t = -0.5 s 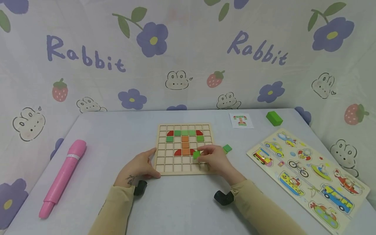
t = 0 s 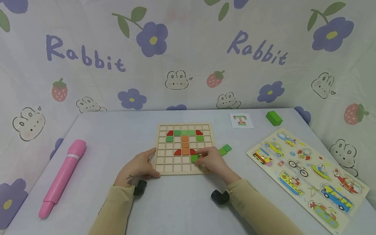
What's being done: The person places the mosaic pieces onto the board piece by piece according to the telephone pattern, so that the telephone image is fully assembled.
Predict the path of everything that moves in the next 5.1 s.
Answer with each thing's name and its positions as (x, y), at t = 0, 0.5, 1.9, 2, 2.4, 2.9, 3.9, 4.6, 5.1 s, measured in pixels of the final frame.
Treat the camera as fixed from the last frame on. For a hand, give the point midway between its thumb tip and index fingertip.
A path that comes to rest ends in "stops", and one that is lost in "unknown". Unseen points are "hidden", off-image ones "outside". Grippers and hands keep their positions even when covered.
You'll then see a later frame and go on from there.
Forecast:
darker green square tile: (227, 148) (227, 148) (228, 148) (228, 148) (228, 149) (217, 138) (187, 154) (186, 159) (185, 159)
right hand: (197, 154) (200, 151) (228, 147) (229, 147) (229, 146) (216, 136) (189, 151) (189, 155) (189, 151)

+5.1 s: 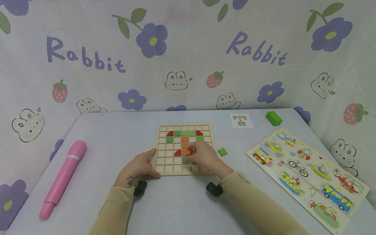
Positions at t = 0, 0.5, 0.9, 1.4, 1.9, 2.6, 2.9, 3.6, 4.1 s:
light green square tile: (223, 152) (223, 152) (223, 152) (222, 152) (212, 141) (183, 154) (181, 158) (178, 159) (177, 159)
right hand: (189, 152) (216, 138) (223, 147) (224, 150) (213, 141) (186, 152) (185, 157) (183, 157) (182, 158)

